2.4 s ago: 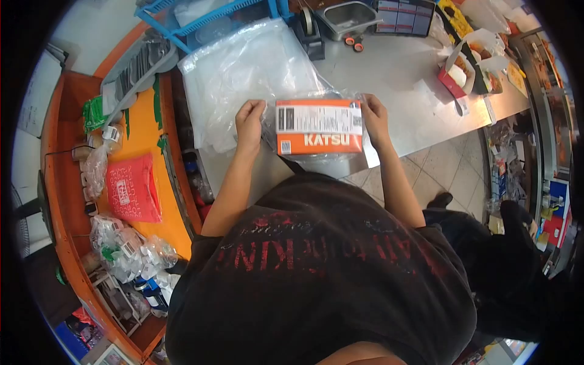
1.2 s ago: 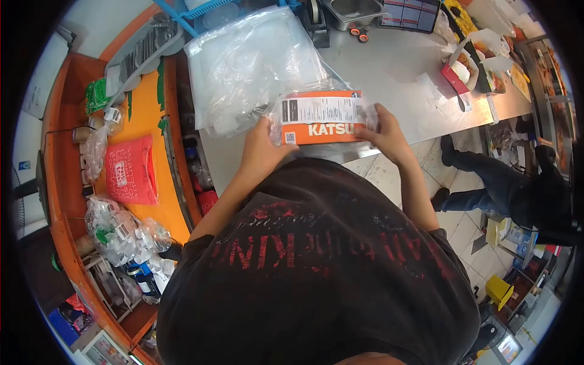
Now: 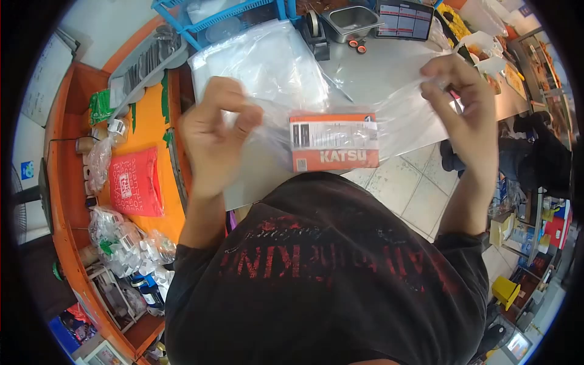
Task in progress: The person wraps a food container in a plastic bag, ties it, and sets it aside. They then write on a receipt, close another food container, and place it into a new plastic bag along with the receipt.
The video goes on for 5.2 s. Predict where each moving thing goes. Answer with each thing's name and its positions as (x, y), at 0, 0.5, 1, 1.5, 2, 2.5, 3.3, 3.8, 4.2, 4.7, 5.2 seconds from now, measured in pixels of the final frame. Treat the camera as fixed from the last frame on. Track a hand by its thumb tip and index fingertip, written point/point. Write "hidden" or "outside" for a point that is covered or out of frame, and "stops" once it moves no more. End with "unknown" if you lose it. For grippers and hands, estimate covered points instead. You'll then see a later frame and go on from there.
clear plastic bag: (336, 132) (350, 125) (341, 126) (339, 125) (337, 131) (340, 130) (338, 140) (335, 139) (335, 137) (345, 132) (343, 139)
left hand: (261, 113)/(249, 110) (332, 149)/(314, 91) (321, 122)/(324, 101) (340, 111)/(337, 119) (341, 98)/(351, 122) (339, 110)/(330, 110) (329, 176)/(323, 171) (326, 177)/(323, 183) (346, 123)/(342, 115) (335, 133)/(328, 132) (336, 150)/(328, 149)
right hand: (427, 90)/(427, 75) (388, 141)/(427, 55) (354, 122)/(355, 114) (350, 106)/(355, 99) (360, 128)/(358, 113) (350, 97)/(335, 103) (358, 117)/(362, 115) (337, 75)/(346, 90) (328, 107)/(333, 99) (356, 108)/(345, 107) (333, 117)/(349, 117)

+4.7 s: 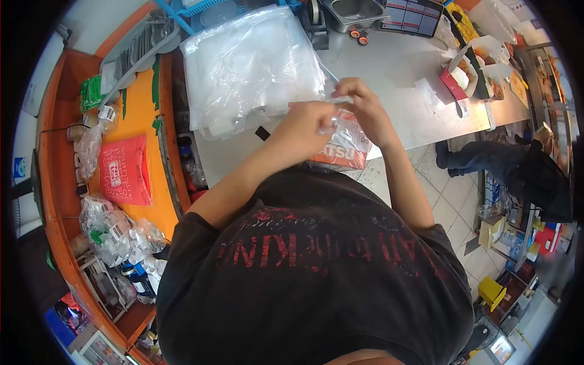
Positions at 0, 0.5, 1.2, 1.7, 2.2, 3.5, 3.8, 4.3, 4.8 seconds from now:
orange KATSU food box: (331, 137) (329, 136) (327, 136) (308, 132) (157, 193) (120, 126) (110, 114) (117, 115) (117, 115)
clear plastic bag: (339, 130) (336, 138) (330, 135) (314, 133) (158, 197) (115, 124) (105, 114) (111, 114) (111, 114)
clear plastic bag: hidden hidden hidden hidden hidden hidden hidden (241, 87) (225, 40)
left hand: (328, 130)/(321, 129) (328, 147)/(320, 147) (337, 178)/(338, 186) (336, 146)/(343, 139) (125, 219)/(117, 207) (110, 141)/(125, 138) (109, 118)/(107, 121) (135, 133)/(152, 129) (253, 82)/(249, 79)
right hand: (353, 106)/(341, 103) (327, 113)/(345, 113) (327, 84)/(334, 87) (333, 156)/(328, 121) (165, 197)/(149, 184) (122, 139)/(106, 124) (189, 143)/(182, 132) (253, 68)/(256, 62) outside

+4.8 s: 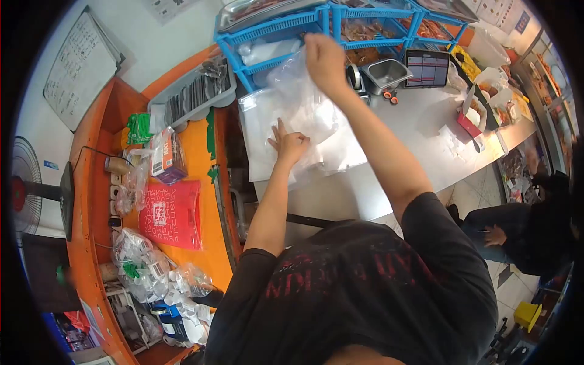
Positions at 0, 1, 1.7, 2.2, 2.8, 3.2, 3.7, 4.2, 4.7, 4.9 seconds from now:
clear plastic bag: (306, 100) (320, 138) (316, 183) (328, 172) (333, 180) (375, 177) (418, 157) (335, 113) (326, 118) (326, 118)
white paper receipt: (479, 144) (479, 144) (479, 144) (479, 144) (479, 144) (479, 144) (479, 144) (481, 139) (389, 156) (392, 155)
left hand: (310, 141)/(305, 138) (293, 152)/(299, 157) (318, 214)/(309, 207) (233, 170)/(223, 181) (262, 154)/(266, 164) (298, 146)/(297, 160) (363, 132)/(376, 138) (327, 114)/(321, 118) (412, 163)/(415, 154) (407, 159)/(410, 148)
right hand: (307, 39)/(309, 47) (382, 171)/(348, 126) (292, 197)/(296, 196) (406, 180)/(414, 183) (408, 179)/(379, 195) (451, 170)/(443, 184) (472, 150)/(468, 159) (492, 132)/(491, 133) (438, 147)/(440, 138) (462, 126)/(467, 119)

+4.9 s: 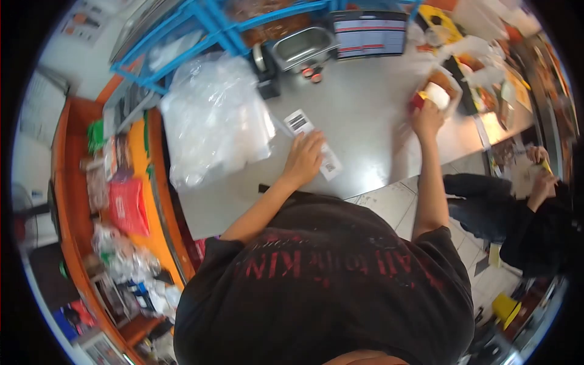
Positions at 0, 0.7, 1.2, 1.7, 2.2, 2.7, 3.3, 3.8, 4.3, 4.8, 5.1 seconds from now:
white and red PAMAN food box: (436, 95) (355, 112) (355, 112) (355, 112) (355, 112) (355, 112) (355, 112) (352, 112) stops
white paper receipt: (313, 144) (314, 143) (349, 139) (318, 128) (315, 143) (316, 151) (311, 150) (312, 150) (311, 150) (306, 155) (305, 155)
light blue pen: (281, 126) (346, 168) (395, 149) (353, 172) (334, 163) (353, 153) (336, 156) (347, 158) (342, 165) (332, 167) (333, 171)
left hand: (318, 155)/(321, 142) (311, 165)/(313, 157) (314, 147)/(310, 136) (293, 139)/(298, 133) (316, 158)/(301, 131) (318, 159)/(303, 134) (318, 166)/(308, 138) (319, 166)/(309, 136) (319, 168)/(307, 139) (316, 176)/(303, 145) (317, 175)/(303, 146)
right hand: (416, 109)/(425, 100) (329, 160)/(334, 158) (388, 146)/(384, 137) (341, 156)/(341, 149) (326, 165)/(325, 165) (333, 139)/(327, 146) (319, 150)/(323, 152) (328, 148)/(328, 140) (326, 160)/(329, 161) (317, 163)/(321, 166) (318, 164)/(324, 167)

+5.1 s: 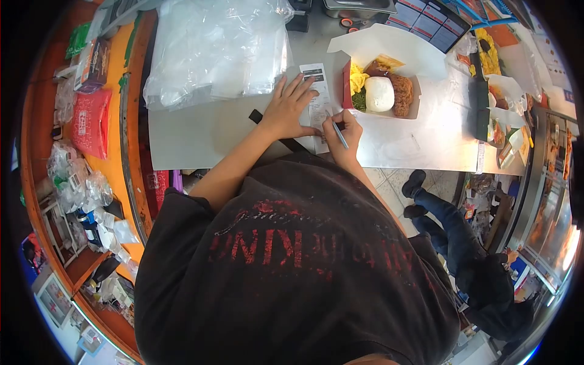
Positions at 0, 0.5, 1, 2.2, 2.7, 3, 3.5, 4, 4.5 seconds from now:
white and red PAMAN food box: (381, 86) (381, 86) (381, 86) (383, 98) (372, 104) (372, 104) (371, 105) (373, 103) (381, 103)
white paper receipt: (318, 106) (317, 106) (318, 106) (306, 77) stops
light blue pen: (339, 133) (340, 138) (334, 137) hidden (296, 54) stops
left hand: (319, 132)/(316, 95) (318, 132)/(316, 94) (315, 133)/(316, 94) (391, 47)/(395, 45) (354, 94)/(341, 73) (355, 86)/(333, 82) (345, 118)/(357, 103) (364, 127)/(368, 111) (370, 125)/(376, 108)
right hand: (327, 120)/(331, 125) (326, 126)/(331, 131) (321, 129)/(326, 128) (439, 86)/(439, 78) (402, 124)/(411, 120) (406, 121)/(415, 119) (393, 137)/(406, 118) (401, 116)/(408, 101) (298, 3)/(296, 8)

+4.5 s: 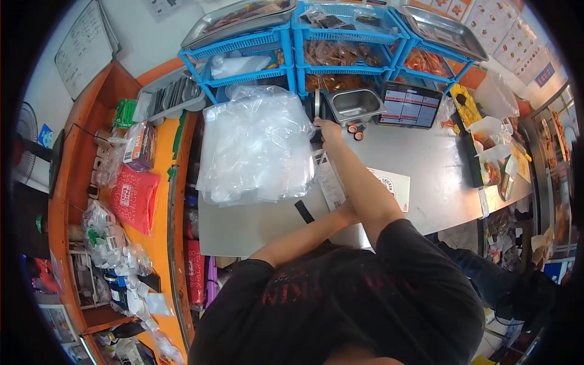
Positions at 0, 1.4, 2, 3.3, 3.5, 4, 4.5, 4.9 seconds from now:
white paper receipt: (329, 182) (330, 183) (331, 211) (325, 193) (341, 190) (349, 201) (383, 183) (377, 180)
left hand: (381, 208)/(384, 194) (337, 177)/(339, 173) (331, 206)/(326, 180) (324, 172)/(311, 143) (341, 173)/(327, 143) (338, 170)/(321, 154) (351, 178)/(348, 166) (388, 206)/(411, 185)
right hand: (315, 119)/(314, 123) (388, 208)/(389, 204) (317, 122)/(317, 124) (330, 144)/(357, 122) (365, 159)/(388, 140) (364, 223)/(377, 183) (409, 191)/(417, 170) (400, 198)/(410, 179)

